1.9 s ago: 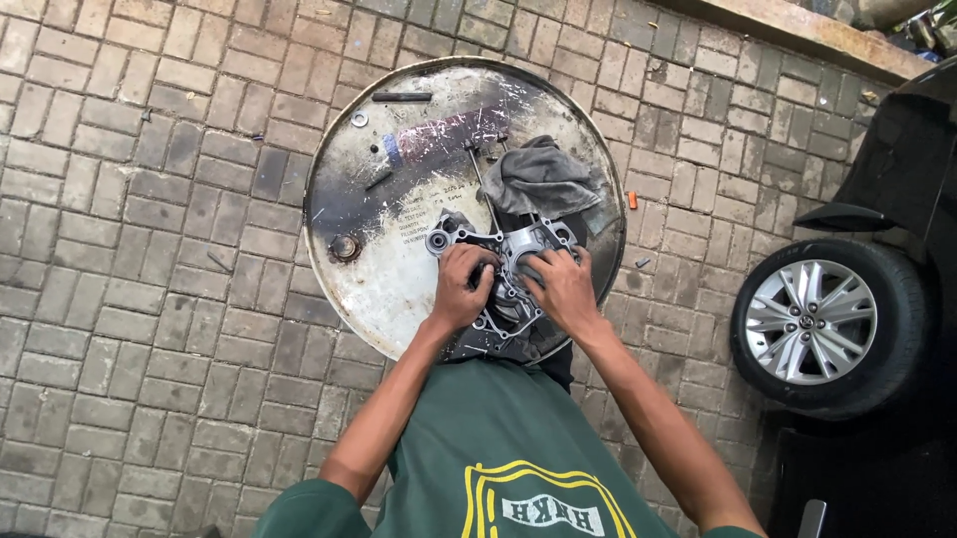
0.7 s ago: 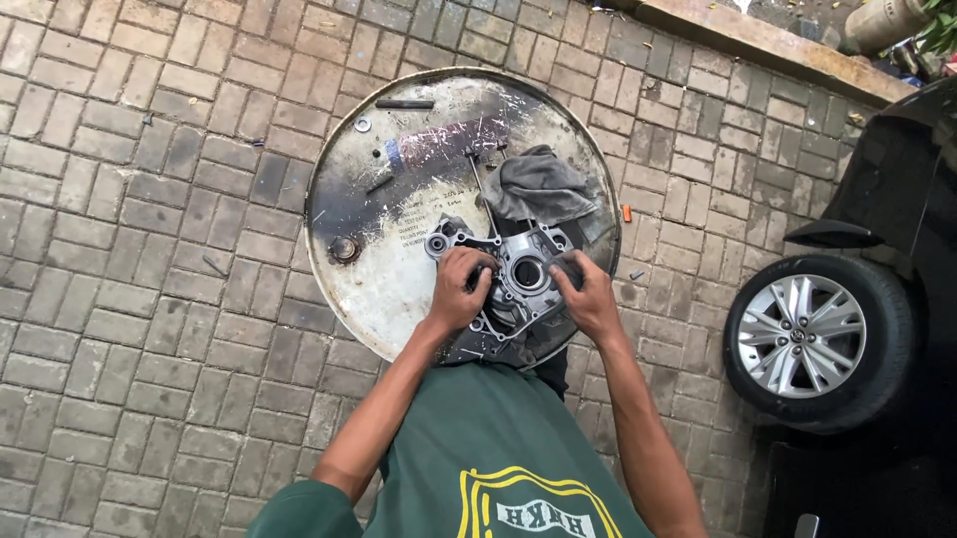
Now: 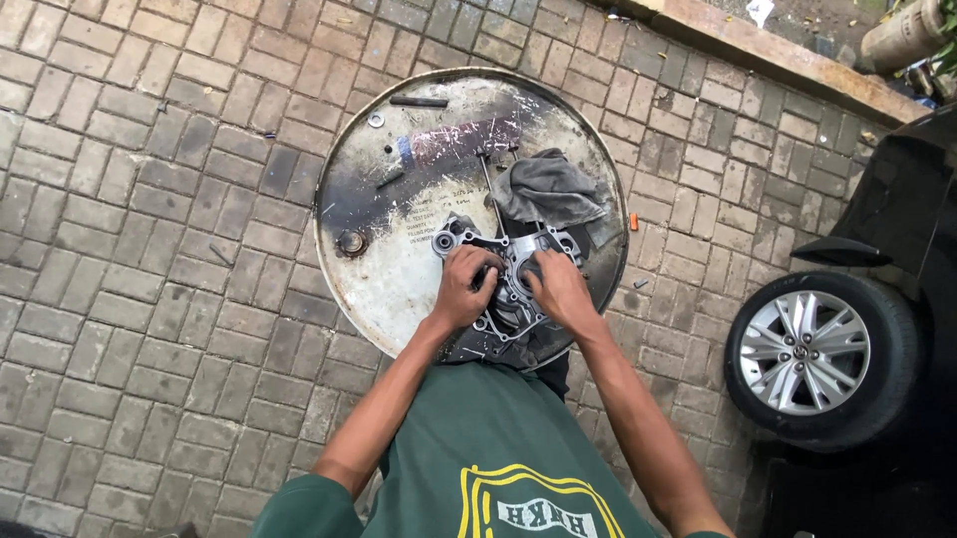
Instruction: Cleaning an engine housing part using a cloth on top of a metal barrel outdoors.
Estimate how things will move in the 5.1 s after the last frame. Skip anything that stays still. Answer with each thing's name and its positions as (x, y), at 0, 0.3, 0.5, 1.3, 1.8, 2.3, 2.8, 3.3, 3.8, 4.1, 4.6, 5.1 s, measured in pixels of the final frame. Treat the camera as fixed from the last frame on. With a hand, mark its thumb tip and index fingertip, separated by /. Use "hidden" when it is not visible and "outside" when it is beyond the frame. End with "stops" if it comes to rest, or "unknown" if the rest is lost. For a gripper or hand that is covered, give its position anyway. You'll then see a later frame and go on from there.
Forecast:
right hand: (525, 279)/(533, 270) (525, 270)/(535, 265) (523, 278)/(533, 269) (520, 275)/(529, 263) (524, 279)/(529, 265) (522, 276)/(526, 267) (519, 268)/(526, 257) (517, 277)/(523, 265) (519, 283)/(520, 264) (523, 258)/(526, 249) (520, 278)/(520, 269) (524, 277)/(522, 270)

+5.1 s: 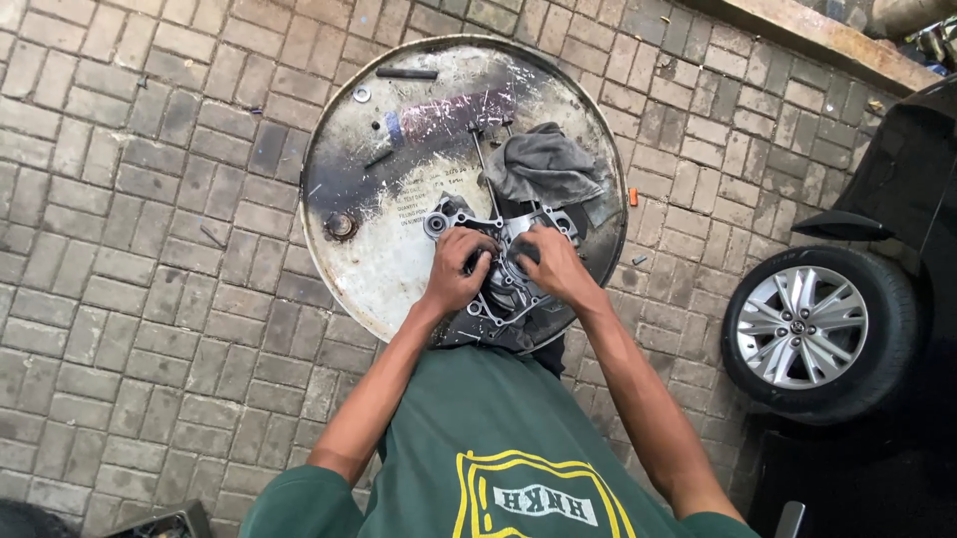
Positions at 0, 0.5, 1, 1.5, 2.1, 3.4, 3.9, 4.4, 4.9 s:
right hand: (519, 260)/(516, 253) (518, 262)/(516, 249) (520, 266)/(513, 252) (518, 262)/(516, 252) (517, 251)/(522, 227) (525, 245)/(524, 238) (520, 245)/(519, 238) (521, 256)/(522, 252) (521, 268)/(514, 256)

